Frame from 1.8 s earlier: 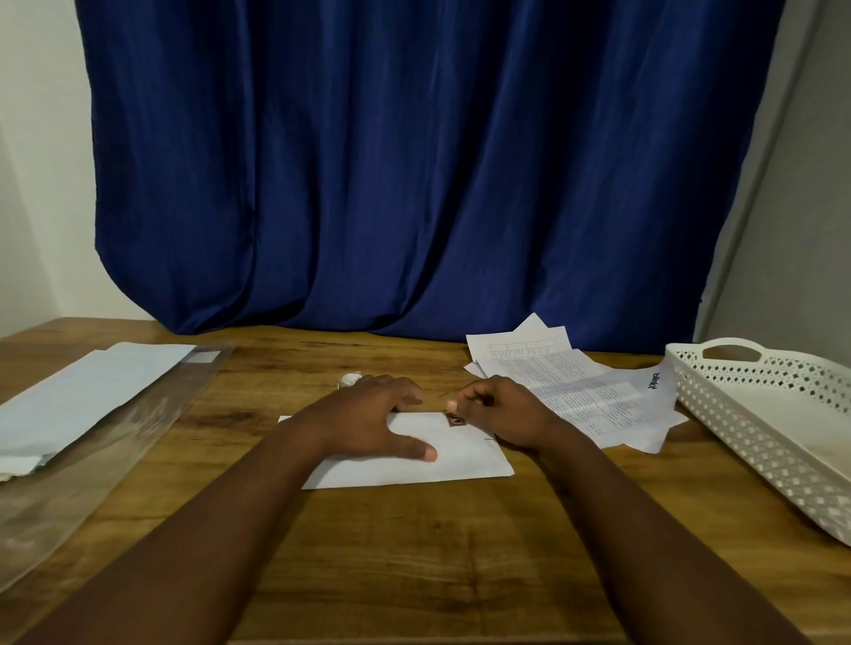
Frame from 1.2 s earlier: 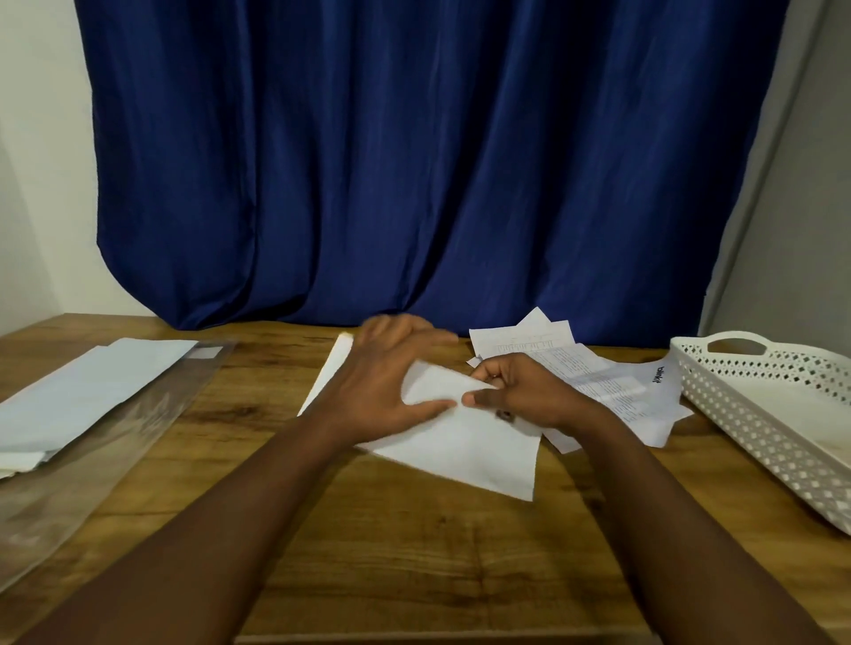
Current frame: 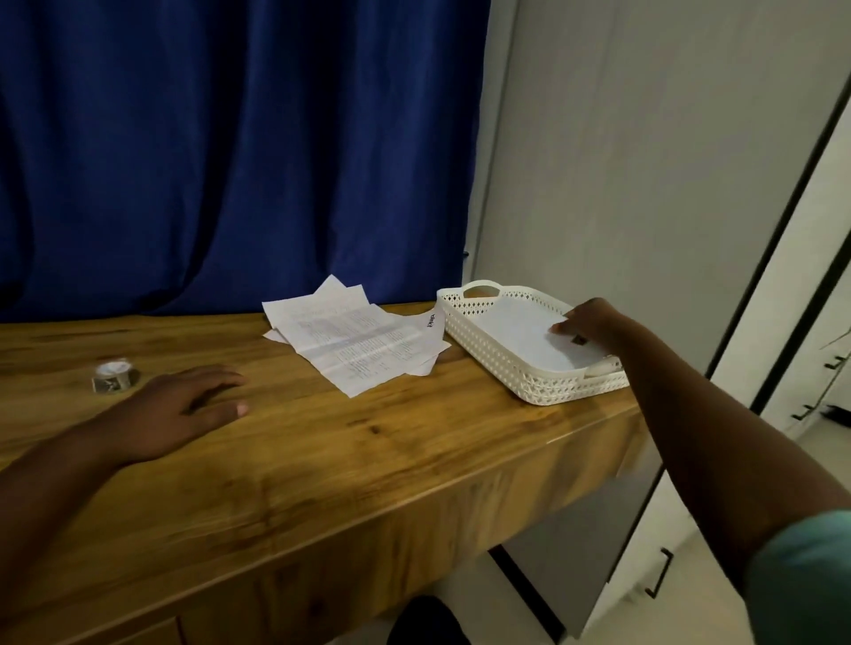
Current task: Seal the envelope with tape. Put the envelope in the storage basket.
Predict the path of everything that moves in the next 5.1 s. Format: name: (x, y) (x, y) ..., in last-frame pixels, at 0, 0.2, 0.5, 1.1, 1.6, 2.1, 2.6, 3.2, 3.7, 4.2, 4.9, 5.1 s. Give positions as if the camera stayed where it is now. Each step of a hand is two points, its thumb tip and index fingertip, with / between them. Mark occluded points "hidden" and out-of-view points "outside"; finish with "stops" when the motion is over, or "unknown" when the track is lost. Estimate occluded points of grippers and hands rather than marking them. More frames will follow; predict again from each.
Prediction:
white envelope: (535, 332) (499, 334) stops
small tape roll: (113, 376) (113, 376) (113, 376) (113, 376) (114, 374) outside outside stops
printed text sheet: (348, 340) (348, 340) (348, 340) (272, 345) (210, 359) (89, 364) (140, 365) (161, 343) (158, 308) (113, 264) (205, 256) (189, 287)
left hand: (242, 412)/(251, 386) (243, 410)/(252, 382) (245, 408)/(252, 379) (234, 389)/(230, 350) (142, 376)/(92, 344) outside (64, 326)/(16, 333) (112, 336)/(108, 325) (74, 302)/(85, 303) (28, 302)/(34, 309) (140, 304)/(170, 316) (7, 266)/(107, 314)
right hand: (554, 330)/(565, 330) (546, 320)/(565, 316) (439, 291)/(449, 281) (299, 406)/(312, 380) (299, 416)/(299, 393) (241, 418)/(240, 406) (264, 335)/(284, 356) (282, 327)/(297, 330) (290, 310)/(296, 304) (303, 307)/(305, 321) (293, 315)/(290, 300) (279, 335)/(269, 314)

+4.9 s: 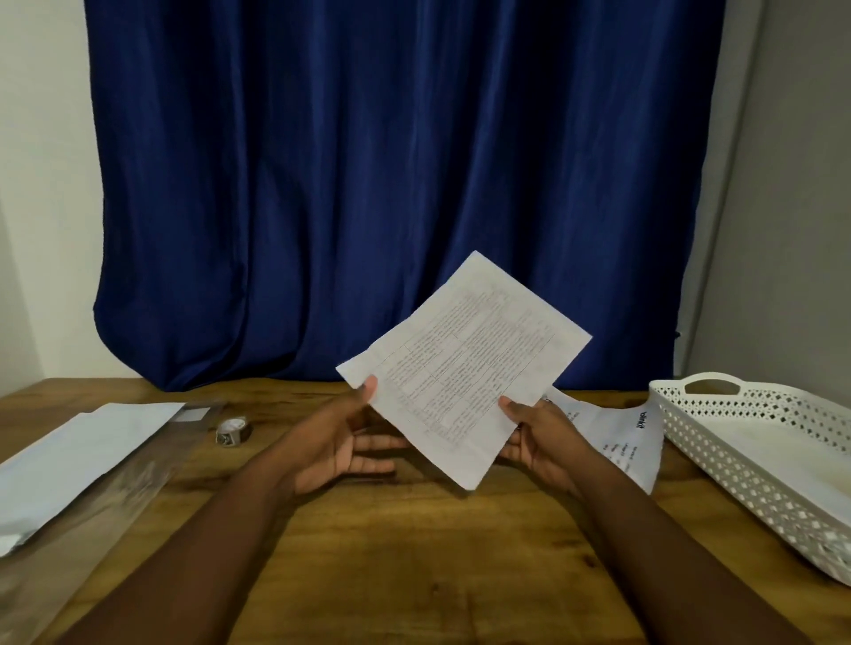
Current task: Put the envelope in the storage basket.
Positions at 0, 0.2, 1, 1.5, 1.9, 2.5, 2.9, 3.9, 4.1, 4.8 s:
printed text sheet: (463, 366) (444, 390) (428, 475) (436, 502) (425, 426) (421, 450) (442, 446) (424, 408) (428, 406) (429, 436)
left hand: (379, 385)/(394, 394) (303, 350)/(350, 387) (350, 434)/(369, 428) (385, 470)/(393, 459) (384, 433)/(382, 412) (406, 419)/(401, 400) (374, 384)/(391, 408) (375, 408)/(373, 395) (373, 410)/(369, 391) (355, 391)/(379, 414)
right hand: (495, 402)/(492, 386) (483, 423)/(472, 399) (472, 428)/(471, 423) (470, 421)/(464, 417) (477, 414)/(478, 416) (448, 432)/(440, 431) (469, 427)/(464, 428) (483, 414)/(474, 403) (489, 412)/(479, 396) (504, 402)/(477, 414)

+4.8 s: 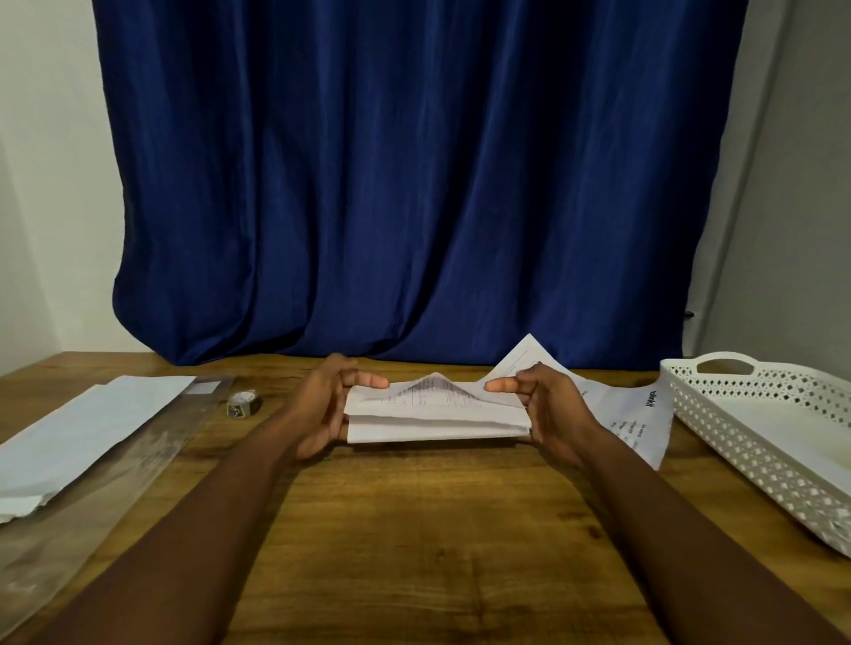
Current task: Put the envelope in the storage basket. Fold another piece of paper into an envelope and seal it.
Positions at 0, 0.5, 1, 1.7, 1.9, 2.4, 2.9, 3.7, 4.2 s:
printed text sheet: (436, 411) (435, 398) (439, 393) (431, 368) (442, 371) (439, 417) (460, 434) (473, 443) (475, 443)
white envelope with yellow strip: (82, 432) (82, 432) (82, 432) (82, 432) (82, 432) (82, 432) (82, 432) (72, 435) (50, 412)
left hand: (362, 366)/(386, 389) (388, 372)/(399, 353) (426, 393)/(426, 362) (381, 357)/(375, 345) (395, 369)/(390, 360) (382, 385)/(384, 379) (380, 370)/(384, 377) (107, 456)/(55, 447) (22, 385)/(20, 401)
right hand: (511, 378)/(484, 390) (483, 372)/(496, 337) (453, 390)/(452, 386) (485, 368)/(486, 374) (491, 366)/(485, 366) (483, 388)/(465, 402) (447, 425)/(441, 415) (461, 434)/(449, 408) (457, 434)/(448, 385)

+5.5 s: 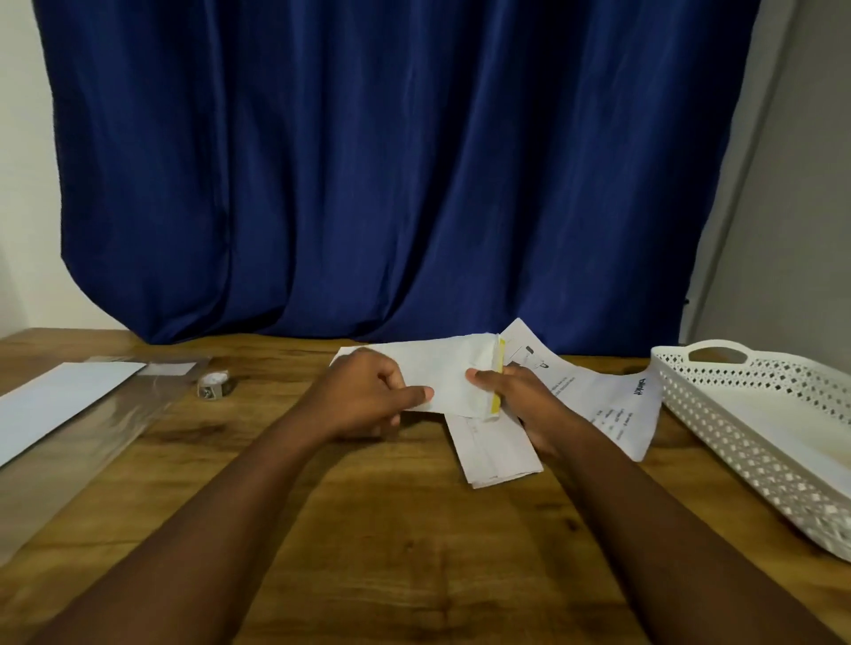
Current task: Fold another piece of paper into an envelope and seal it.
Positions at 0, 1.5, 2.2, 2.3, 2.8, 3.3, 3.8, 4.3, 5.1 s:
printed text sheet: (489, 446) (489, 446) (489, 446) (489, 446) (527, 411) (540, 451) (544, 460) (520, 439) (476, 375)
white envelope with yellow strip: (419, 372) (374, 392) (366, 391) (343, 388) (330, 383) (344, 387) (377, 393) (361, 391) (345, 380)
left hand: (434, 387)/(407, 396) (443, 445)/(456, 337) (429, 435)/(442, 331) (410, 425)/(420, 323) (394, 418)/(406, 315) (401, 429)/(428, 331) (429, 442)/(467, 352) (422, 432)/(453, 343) (419, 409)/(425, 313)
right hand: (465, 368)/(468, 367) (465, 397)/(473, 385) (462, 389)/(466, 395) (464, 382)/(467, 380) (504, 382)/(498, 373) (498, 426)/(489, 418) (491, 431)/(486, 427) (468, 398)/(486, 363) (472, 371)/(479, 387)

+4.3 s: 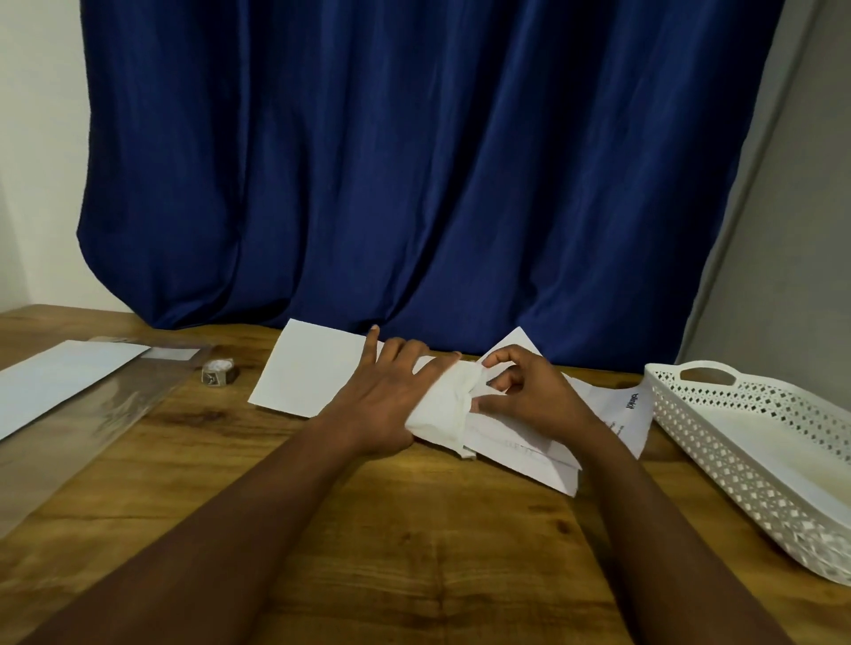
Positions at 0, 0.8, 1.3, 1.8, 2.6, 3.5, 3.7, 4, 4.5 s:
printed text sheet: (519, 442) (481, 377) hidden hidden hidden hidden hidden hidden hidden
white envelope with yellow strip: (366, 386) (353, 375) (378, 378) (377, 377) (420, 345) (438, 487) (436, 489) stops
left hand: (418, 432)/(454, 346) (417, 409)/(430, 315) (457, 417)/(466, 324) (447, 415)/(459, 323) (461, 378)/(404, 285) (419, 381)/(423, 361) (420, 376)/(421, 366) (429, 378)/(425, 376) (434, 365)/(408, 362)
right hand: (466, 401)/(485, 368) (471, 375)/(477, 391) (460, 395)/(457, 403) (459, 390)/(451, 394) (494, 347)/(498, 338) (461, 383)/(458, 366) (463, 385)/(452, 376) (456, 370)/(457, 383) (443, 391)/(461, 375)

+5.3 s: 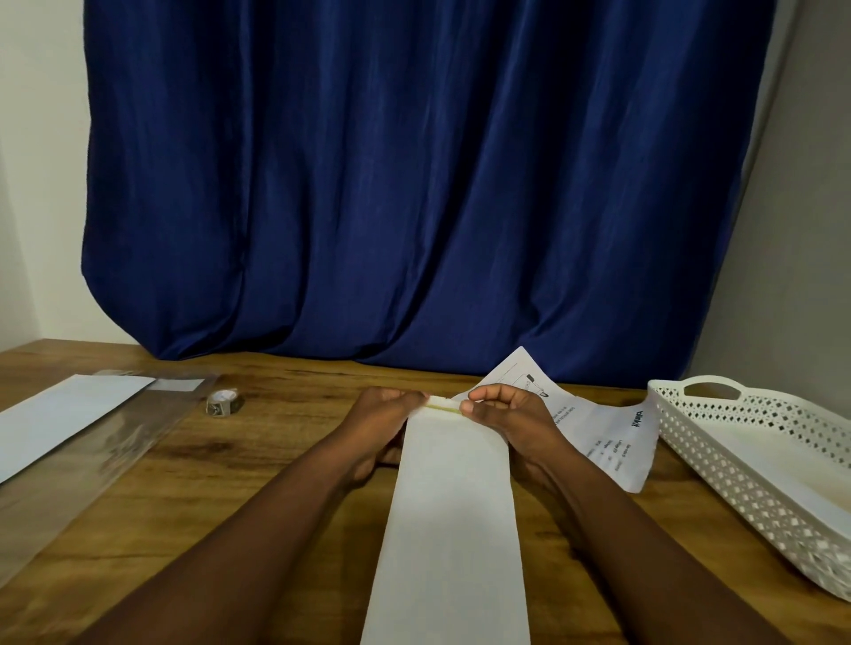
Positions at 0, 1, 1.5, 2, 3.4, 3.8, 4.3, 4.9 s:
small tape roll: (222, 403) (222, 403) (222, 403) (222, 403) (441, 401) (439, 403) (435, 406) (406, 391)
white envelope with yellow strip: (449, 519) (439, 446) (422, 424) (410, 443) (400, 444) stops
left hand: (430, 393)/(431, 404) (416, 451)/(419, 428) (355, 441)/(364, 425) (380, 476)/(383, 439) (445, 416)/(442, 370) (446, 423)/(446, 374) (452, 414)/(433, 369) (417, 404)/(405, 357)
right hand: (456, 407)/(464, 402) (516, 367)/(517, 381) (488, 429)/(480, 426) (500, 435)/(480, 439) (450, 412)/(456, 395) (456, 398)/(454, 390) (458, 399)/(453, 398) (491, 378)/(486, 379)

